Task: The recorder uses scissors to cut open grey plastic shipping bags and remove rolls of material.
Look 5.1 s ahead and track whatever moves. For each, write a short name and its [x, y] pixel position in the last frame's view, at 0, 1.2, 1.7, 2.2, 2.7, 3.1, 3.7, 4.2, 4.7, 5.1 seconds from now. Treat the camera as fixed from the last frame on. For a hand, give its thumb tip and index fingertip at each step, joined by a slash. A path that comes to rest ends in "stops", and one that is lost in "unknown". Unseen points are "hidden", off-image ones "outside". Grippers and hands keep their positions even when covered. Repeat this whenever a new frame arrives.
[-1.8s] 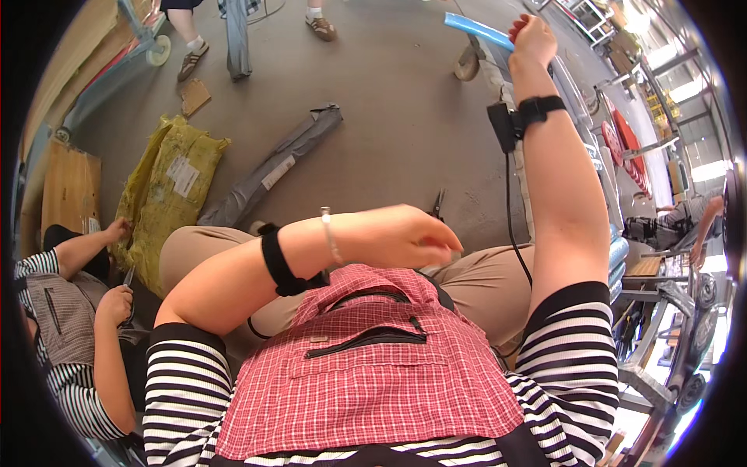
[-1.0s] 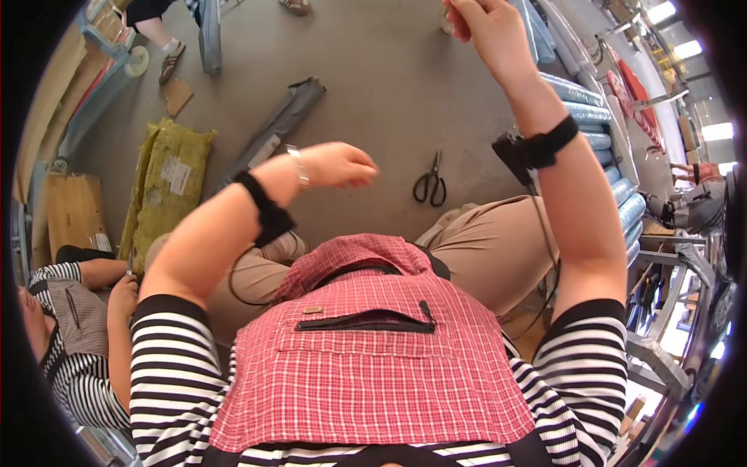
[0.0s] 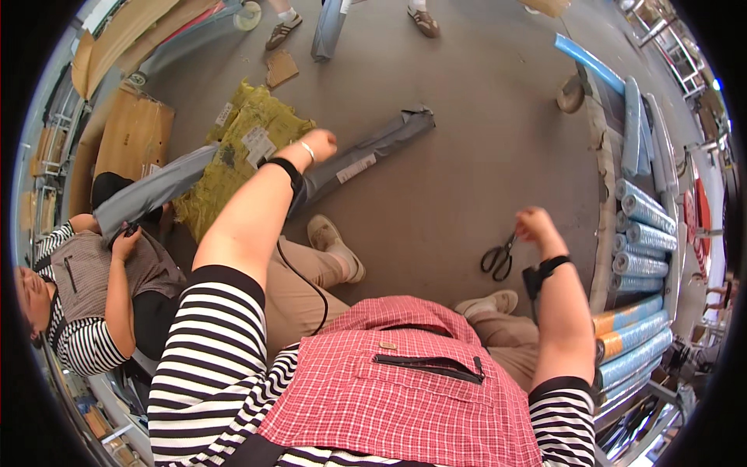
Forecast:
black scissors: [502, 253] [494, 244] [460, 213] [454, 213] [453, 212] [454, 211] [455, 211] [456, 210] [467, 212] [461, 248]
grey plastic shipping bag: [356, 161] [422, 166] [432, 173] [431, 175] [430, 177] [431, 177] [431, 178] [432, 177] [435, 171] [436, 171]
left hand: [334, 151]/[334, 140] [419, 182]/[409, 189] [419, 215]/[401, 206] [427, 207]/[406, 196] [426, 208]/[409, 201] [427, 207]/[412, 201] [427, 208]/[410, 201] [429, 207]/[414, 200] [418, 213]/[398, 199] [430, 232]/[418, 231]
right hand: [518, 216]/[518, 218] [486, 251]/[487, 257] [443, 221]/[454, 225] [435, 223]/[449, 225] [434, 222]/[448, 225] [435, 223]/[449, 225] [436, 223]/[450, 226] [437, 223]/[452, 225] [451, 231]/[464, 228] [452, 249]/[452, 264]

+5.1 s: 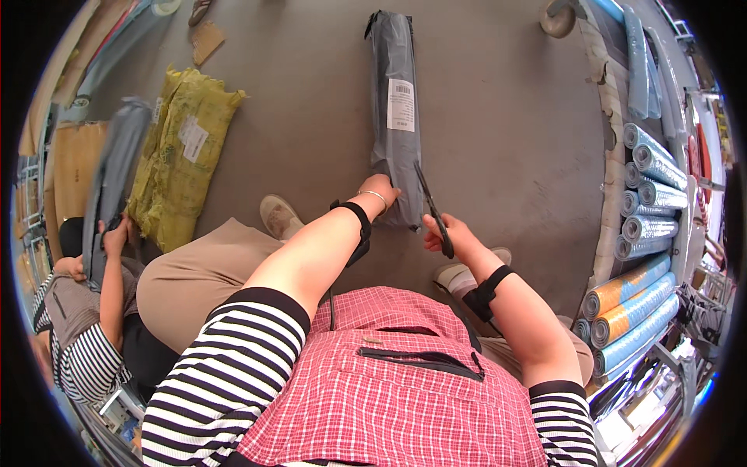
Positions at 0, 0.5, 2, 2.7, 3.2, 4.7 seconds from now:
black scissors: [435, 214] [425, 230] [423, 96] [467, 190] [453, 224] [453, 224]
grey plastic shipping bag: [397, 119] [395, 120] [392, 147] [406, 156] [405, 152] [392, 214]
left hand: [400, 191]/[387, 191] [395, 189]/[391, 195] [369, 241]/[360, 240] [362, 213]/[358, 213] [367, 215]/[363, 223] [365, 117]/[369, 145]
right hand: [425, 215]/[429, 229] [426, 225]/[426, 251] [424, 77]/[417, 107] [457, 185]/[469, 207] [410, 225]/[404, 212] [428, 170]/[422, 169]

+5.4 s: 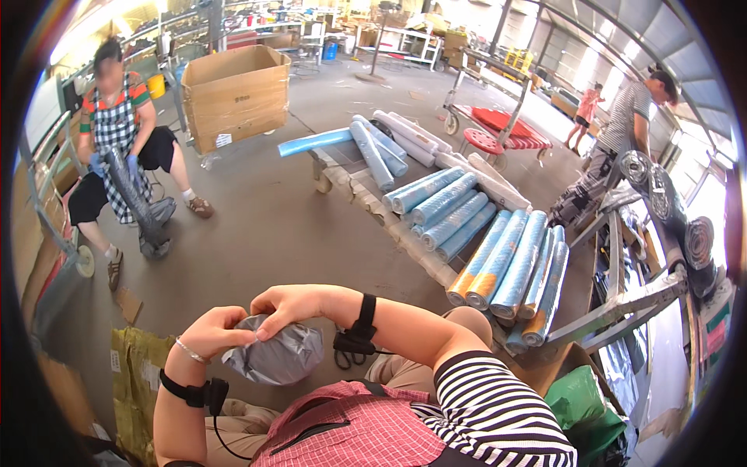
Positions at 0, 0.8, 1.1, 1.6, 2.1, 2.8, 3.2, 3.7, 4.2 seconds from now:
grey plastic shipping bag: [275, 353] [264, 351] [252, 347] [251, 343] [251, 342] [252, 340] [286, 337] [251, 337] [258, 351]
black shrink-wrapped roll: hidden hidden hidden hidden [237, 295] [235, 291] [248, 297] [247, 273] [235, 298]
left hand: [250, 332]/[248, 330] [252, 331]/[234, 341] [242, 335]/[232, 327] [248, 348]/[228, 331] [239, 322]/[223, 317] [237, 327]/[229, 322] [287, 364]/[280, 357] [258, 316]/[228, 275] [249, 304]/[222, 275]
right hand: [260, 337]/[262, 329] [246, 321]/[267, 321] [266, 340]/[259, 312] [256, 324]/[262, 308] [249, 311]/[258, 290] [258, 270]/[260, 254] [249, 264]/[242, 252] [255, 252]/[248, 246] [262, 320]/[253, 279]

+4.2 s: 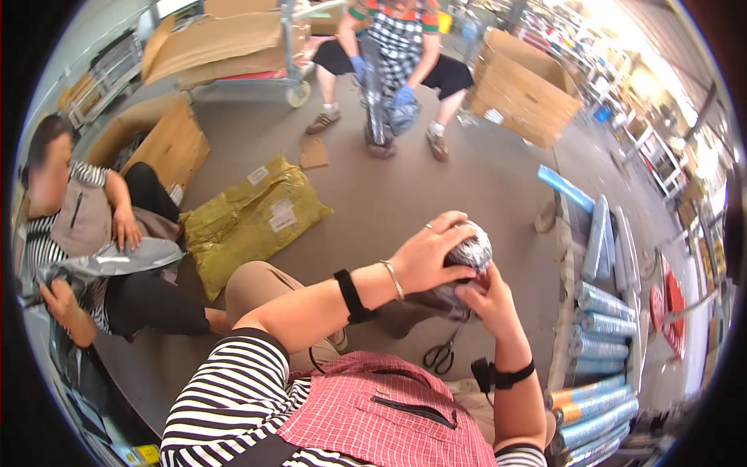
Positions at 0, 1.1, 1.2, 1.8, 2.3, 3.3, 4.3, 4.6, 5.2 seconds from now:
grey plastic shipping bag: [426, 304] [411, 309] [409, 309] [420, 315] [427, 312] [433, 300] [514, 307] [519, 300] [521, 303]
black shrink-wrapped roll: [465, 257] [448, 257] [449, 252] [439, 243] [476, 266] [465, 247] [576, 262] [590, 266] [582, 255]
left hand: [470, 272]/[473, 232] [455, 268]/[462, 224] [451, 258]/[460, 218] [454, 235]/[444, 186] [466, 284]/[470, 227] [452, 281]/[453, 251] [481, 302]/[493, 261] [495, 307]/[505, 266] [501, 321]/[507, 280]
right hand: [461, 290]/[478, 254] [431, 308]/[440, 284] [440, 309]/[443, 294] [466, 318]/[460, 316] [464, 301]/[463, 300] [483, 285]/[481, 275] [594, 279]/[578, 248] [604, 279]/[591, 248] [579, 287]/[574, 259]

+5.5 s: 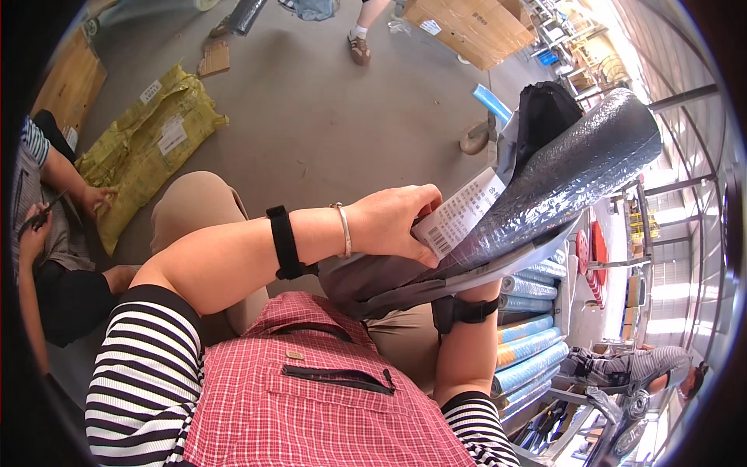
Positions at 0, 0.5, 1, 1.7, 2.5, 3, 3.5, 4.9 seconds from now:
grey plastic shipping bag: [455, 239] [454, 240] [474, 218] [448, 149] [425, 181] [411, 198] [443, 191] outside
black shrink-wrapped roll: [537, 193] [536, 196] [527, 158] outside outside [349, 19] [285, 54] [358, 96]
left hand: [429, 264]/[435, 208] [430, 265]/[436, 208] [432, 225]/[440, 191] [394, 102]/[365, 34] [465, 184]/[410, 7] [389, 149]/[358, 35] [295, 98]/[289, 67] [360, 81]/[354, 66]
right hand: [511, 241]/[502, 203] [538, 230]/[531, 193] [488, 211]/[486, 187] [400, 169]/[410, 151] [253, 175]/[250, 161] [430, 187]/[414, 178] [420, 217]/[433, 214] outside

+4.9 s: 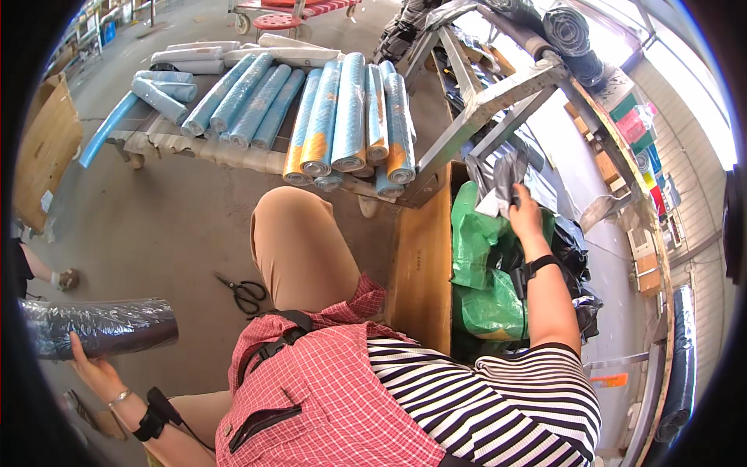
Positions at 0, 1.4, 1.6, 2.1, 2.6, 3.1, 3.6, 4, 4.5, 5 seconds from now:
grey plastic shipping bag: [502, 181] [464, 196] [471, 189] stops
black shrink-wrapped roll: [82, 328] [95, 348] [90, 342] [66, 348] [59, 349] [51, 312] [43, 302] hidden [662, 91] [680, 278]
left hand: [70, 335]/[67, 329] [77, 356]/[73, 348] [74, 351]/[67, 343] [86, 367]/[85, 335] [84, 369]/[74, 344] [91, 361]/[73, 319] [96, 376]/[62, 318] [81, 351]/[74, 308] [88, 317]/[86, 289] [103, 301]/[102, 282]
right hand: [513, 205]/[515, 185] [462, 173]/[462, 176] [410, 143]/[413, 149] [191, 379]/[140, 306] [185, 384]/[140, 321] [190, 362]/[153, 316] [185, 376]/[150, 332] [185, 384]/[113, 306] [599, 183]/[560, 39] [667, 323]/[704, 230]

